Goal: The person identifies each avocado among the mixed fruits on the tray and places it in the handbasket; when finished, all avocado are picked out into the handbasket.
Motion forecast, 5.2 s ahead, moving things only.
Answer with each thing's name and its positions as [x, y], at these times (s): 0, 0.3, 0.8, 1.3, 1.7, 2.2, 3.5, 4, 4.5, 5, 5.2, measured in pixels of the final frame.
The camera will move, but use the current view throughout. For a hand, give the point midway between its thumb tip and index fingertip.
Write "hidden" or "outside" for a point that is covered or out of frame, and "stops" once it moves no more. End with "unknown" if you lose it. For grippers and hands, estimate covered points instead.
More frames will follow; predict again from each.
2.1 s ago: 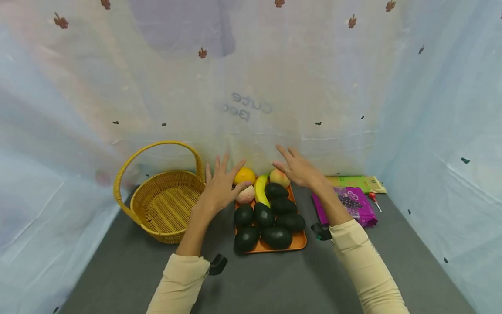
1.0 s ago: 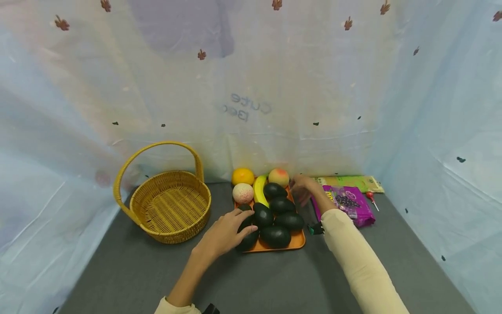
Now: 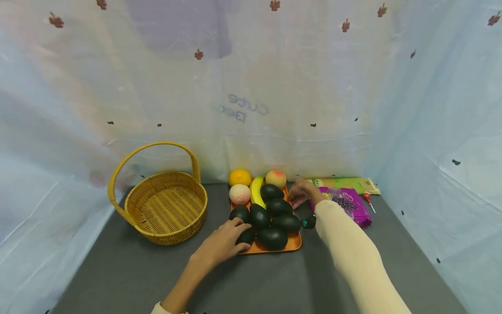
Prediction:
dark green avocado: [244, 238] [244, 237] [243, 238] [233, 231] [215, 217] [175, 191] [153, 191] [151, 196] stops
left hand: [247, 239] [246, 240] [244, 241] [235, 234] [217, 220] [174, 195] [152, 194] [146, 197] [149, 198] [153, 198] [153, 198]

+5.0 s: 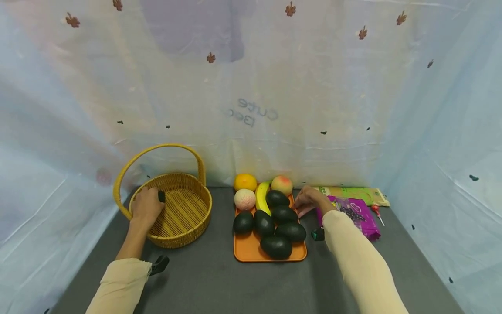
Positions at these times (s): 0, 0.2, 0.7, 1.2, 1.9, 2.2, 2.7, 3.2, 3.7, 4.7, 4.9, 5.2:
left hand: [157, 200] [158, 200] [154, 199] [157, 197] [174, 189] [198, 190] [252, 210] [280, 238] [283, 252] [279, 255] stops

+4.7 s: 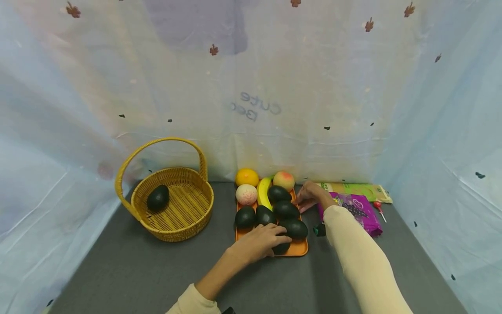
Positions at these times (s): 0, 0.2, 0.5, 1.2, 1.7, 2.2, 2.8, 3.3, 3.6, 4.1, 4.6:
dark green avocado: [277, 243] [276, 244] [276, 243] [269, 235] [258, 216] [211, 184] [188, 183] [186, 188] [184, 186] stops
left hand: [280, 250] [280, 250] [279, 250] [273, 241] [259, 219] [212, 185] [189, 185] [185, 185] [184, 181] [186, 184] [189, 180]

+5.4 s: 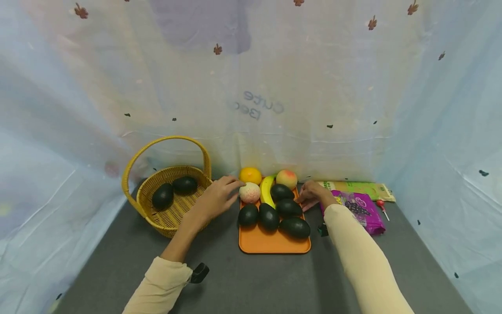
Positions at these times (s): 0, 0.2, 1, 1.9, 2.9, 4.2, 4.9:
dark green avocado: [249, 216] [249, 216] [249, 216] [251, 215] [236, 196] [178, 193] [175, 196]
left hand: [240, 191] [248, 201] [255, 215] [257, 217] [240, 197] [180, 193] [175, 198]

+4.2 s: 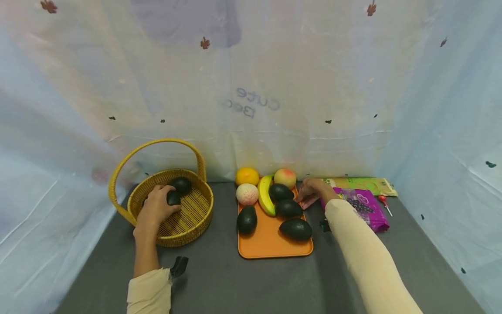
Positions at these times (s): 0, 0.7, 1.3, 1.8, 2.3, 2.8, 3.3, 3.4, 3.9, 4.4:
dark green avocado: [171, 199] [168, 203] [160, 211] [159, 211] [160, 214] [157, 215] stops
left hand: [174, 198] [168, 203] [157, 209] [156, 210] [162, 206] [176, 196] [232, 196] [238, 200] [248, 218] [247, 224]

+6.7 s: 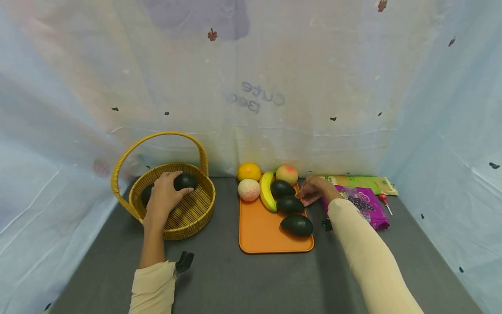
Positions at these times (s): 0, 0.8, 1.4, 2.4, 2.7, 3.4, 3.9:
dark green avocado: [184, 183] [186, 192] [185, 193] [180, 193] stops
left hand: [183, 180] [184, 189] [185, 190] [177, 192] [180, 192] [220, 181] [289, 207]

